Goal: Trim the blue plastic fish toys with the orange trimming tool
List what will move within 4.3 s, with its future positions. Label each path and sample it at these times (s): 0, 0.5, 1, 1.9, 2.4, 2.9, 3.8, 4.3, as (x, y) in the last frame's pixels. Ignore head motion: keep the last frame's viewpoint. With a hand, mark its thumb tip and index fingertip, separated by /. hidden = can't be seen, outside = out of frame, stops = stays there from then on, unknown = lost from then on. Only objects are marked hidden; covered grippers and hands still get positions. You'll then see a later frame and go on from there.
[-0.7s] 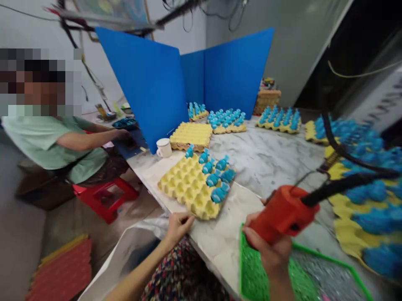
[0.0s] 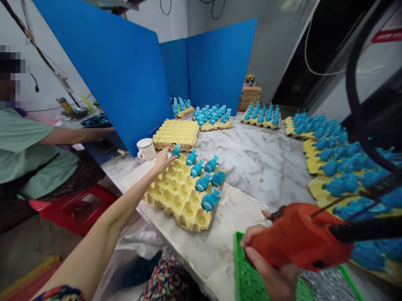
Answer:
orange electric trimming tool: (298, 238) (311, 239) (291, 231) (353, 258) (309, 251) (292, 245) (308, 258) (319, 267)
blue plastic fish toy: (177, 151) (173, 148) (207, 259) (222, 270) (222, 271) (217, 278) (216, 269) (218, 269)
left hand: (176, 156)/(172, 148) (179, 151)/(175, 149) (219, 248)/(220, 249) (235, 265)/(237, 262) (233, 264)/(235, 264) (233, 264)/(229, 271) (232, 260)/(226, 256) (233, 255)/(225, 253)
right hand: (245, 242)/(258, 228) (249, 238)/(255, 226) (247, 236)/(251, 237) (256, 247)/(256, 244) (234, 248)/(238, 242) (228, 249)/(232, 244) (253, 253)/(259, 256) (255, 253)/(259, 260)

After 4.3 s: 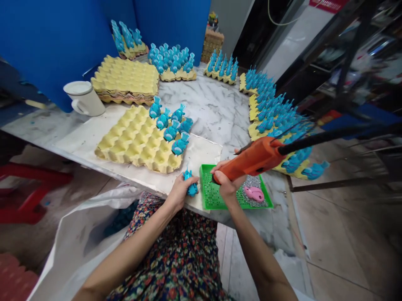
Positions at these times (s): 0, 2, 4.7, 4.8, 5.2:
orange electric trimming tool: (252, 161) hidden hidden (249, 177) (250, 158)
blue plastic fish toy: (191, 185) (193, 181) (178, 208) (154, 224) hidden
left hand: (200, 177)/(194, 179) (203, 175)/(195, 176) (179, 226)/(176, 216) (158, 240)/(160, 224) (175, 160)/(171, 149)

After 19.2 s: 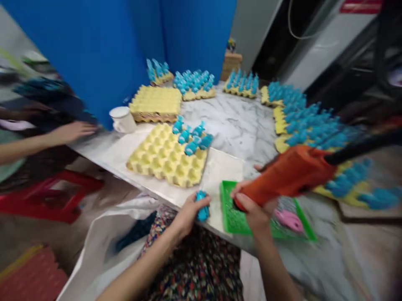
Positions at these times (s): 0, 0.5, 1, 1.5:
orange electric trimming tool: (286, 177) (277, 183) (277, 188) (294, 187)

